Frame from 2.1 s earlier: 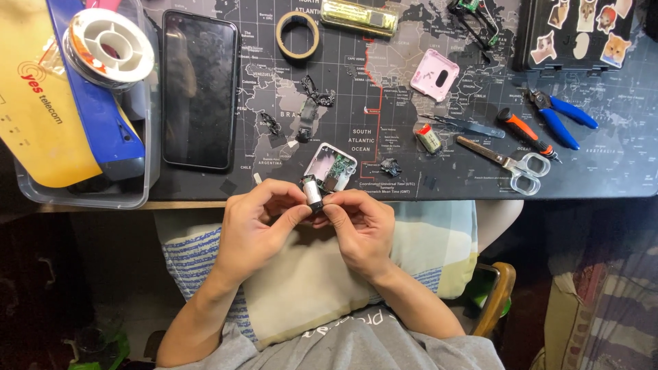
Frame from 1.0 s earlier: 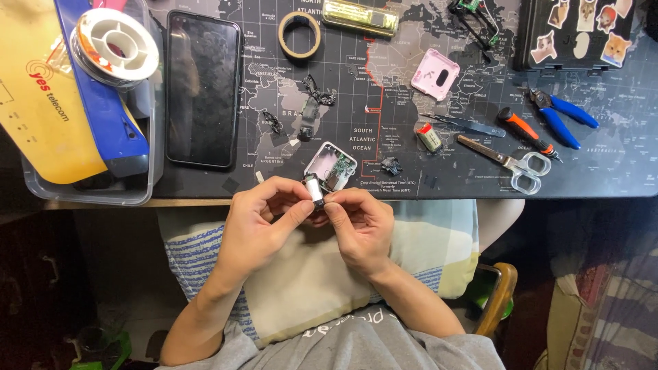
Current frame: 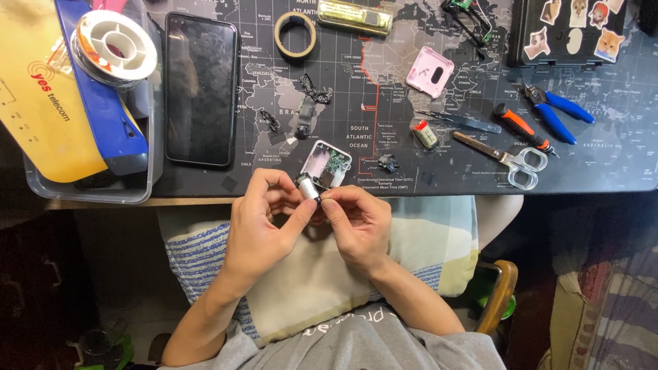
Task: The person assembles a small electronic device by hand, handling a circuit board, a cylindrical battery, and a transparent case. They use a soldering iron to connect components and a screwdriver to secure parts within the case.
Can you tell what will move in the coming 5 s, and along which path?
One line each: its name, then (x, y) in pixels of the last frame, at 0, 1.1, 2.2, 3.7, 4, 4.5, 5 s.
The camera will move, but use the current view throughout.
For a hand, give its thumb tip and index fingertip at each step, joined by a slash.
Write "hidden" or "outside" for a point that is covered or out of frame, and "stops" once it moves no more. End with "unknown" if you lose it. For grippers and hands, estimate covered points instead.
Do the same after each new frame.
left hand: (314, 203)/(291, 190) (313, 202)/(300, 189) (307, 204)/(316, 201) (315, 206)/(323, 199) stops
right hand: (324, 199)/(324, 199) (325, 198)/(320, 196) (324, 199)/(321, 201) (327, 197)/(322, 198) (322, 215)/(324, 200) (330, 209)/(320, 198) (318, 202)/(322, 195)

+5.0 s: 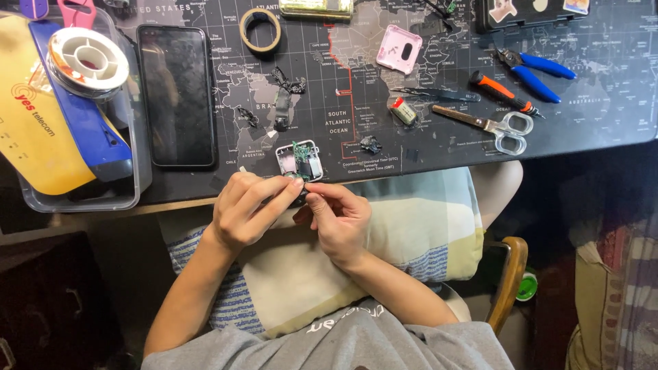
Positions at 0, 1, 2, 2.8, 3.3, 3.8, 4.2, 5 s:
left hand: (290, 185)/(303, 184) (281, 203)/(291, 204) (289, 213)/(291, 205) (288, 201)/(290, 202) (287, 194)/(290, 198) (293, 192)/(288, 200) (294, 202)/(300, 201) (294, 186)/(309, 191)
right hand: (302, 193)/(305, 186) (302, 196)/(303, 190) (297, 201)/(302, 192) (298, 193)/(300, 187) (299, 195)/(302, 188) (299, 195)/(303, 190) (296, 197)/(302, 193) (516, 152)/(528, 133)

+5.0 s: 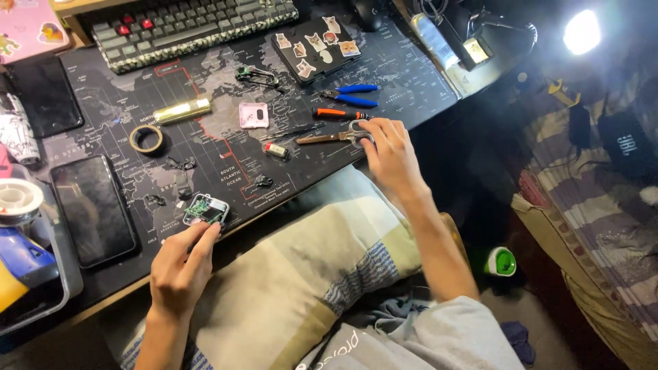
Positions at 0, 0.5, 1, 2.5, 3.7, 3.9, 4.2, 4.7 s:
scissors with clear handles: (341, 136) (345, 134) (306, 276) (248, 258) (308, 138) (300, 132) (295, 134) (295, 134)
pink plastic case cover: (254, 115) (254, 115) (254, 115) (254, 115) (254, 115) (258, 115) (237, 117) (237, 117)
left hand: (205, 228)/(216, 225) (200, 231)/(208, 228) (201, 238)/(201, 241) (181, 250)/(184, 247) (136, 237)/(137, 234) (140, 232)/(136, 233) (122, 237)/(125, 227) (120, 238)/(128, 233)
right hand: (363, 140)/(361, 125) (362, 140)/(365, 134) (316, 291)/(307, 279) (247, 274)/(251, 268) (316, 152)/(320, 151) (314, 134)/(311, 138) (238, 212)/(246, 178) (200, 234)/(209, 193)

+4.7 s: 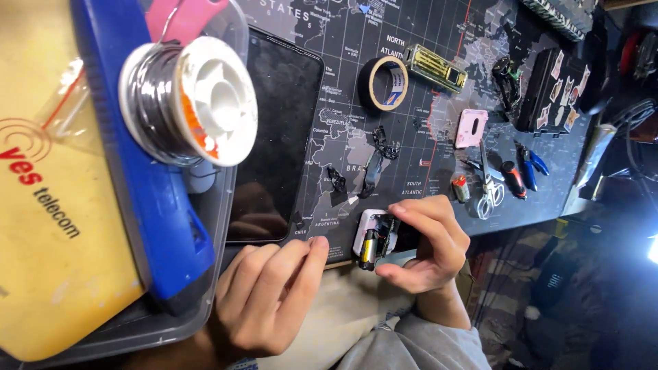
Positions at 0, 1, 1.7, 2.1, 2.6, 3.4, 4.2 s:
silver cylindrical battery: (368, 249) (372, 247) (371, 244) (373, 241) (371, 246) (378, 241) (380, 242)
left hand: (315, 248)/(319, 239) (384, 287)/(360, 228) (383, 264)/(377, 224) (386, 259)/(380, 215) (385, 261)/(375, 232) (385, 258)/(386, 219) (376, 265)/(395, 220)
right hand: (379, 270)/(399, 212) (392, 262)/(397, 217) (399, 262)/(401, 221) (402, 262)/(405, 223) (395, 256)/(392, 233) (408, 269)/(412, 229) (411, 266)/(413, 231)

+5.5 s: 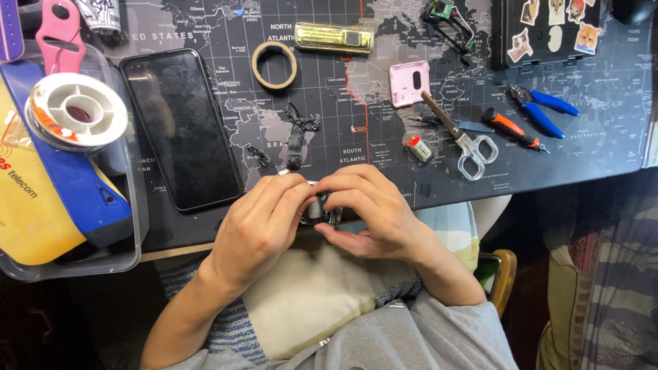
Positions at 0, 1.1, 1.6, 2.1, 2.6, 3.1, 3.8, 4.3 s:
left hand: (311, 187)/(313, 188) (310, 227)/(307, 184) (308, 227)/(307, 185) (314, 227)/(307, 188) (302, 213)/(321, 214) (306, 215)/(316, 218) (322, 225)/(310, 189) (313, 223)/(306, 192)
right hand: (316, 220)/(325, 208) (320, 222)/(312, 194) (318, 222)/(310, 191) (318, 219)/(310, 194) (329, 225)/(321, 200) (333, 227)/(324, 199) stops

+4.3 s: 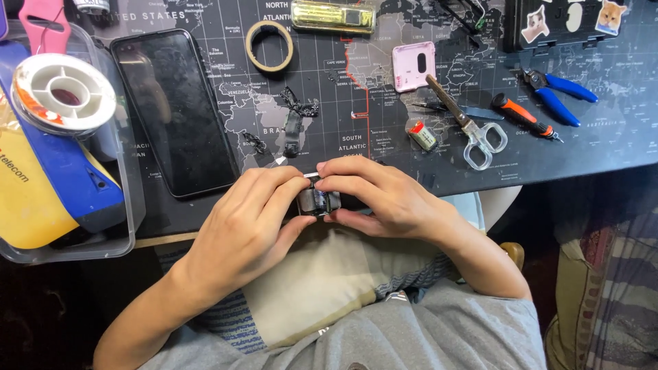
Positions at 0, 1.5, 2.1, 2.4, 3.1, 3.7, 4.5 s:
small open device case with green circuit board: (319, 197) (320, 197) (322, 196) (322, 195) (319, 200) (456, 168) (422, 124)
silver cylindrical battery: (307, 200) (313, 199) (315, 200) (313, 199) (310, 201) (352, 173) (421, 126)
left hand: (310, 212)/(303, 180) (313, 211)/(317, 176) (309, 209)/(311, 178) (310, 214)/(312, 181) (319, 221)/(301, 180) (432, 156)/(443, 109) (403, 131)/(416, 100)
right hand: (333, 212)/(322, 183) (331, 215)/(327, 181) (335, 210)/(329, 181) (337, 207)/(327, 180) (330, 220)/(331, 186) (469, 255)/(508, 168) (433, 149)/(431, 95)

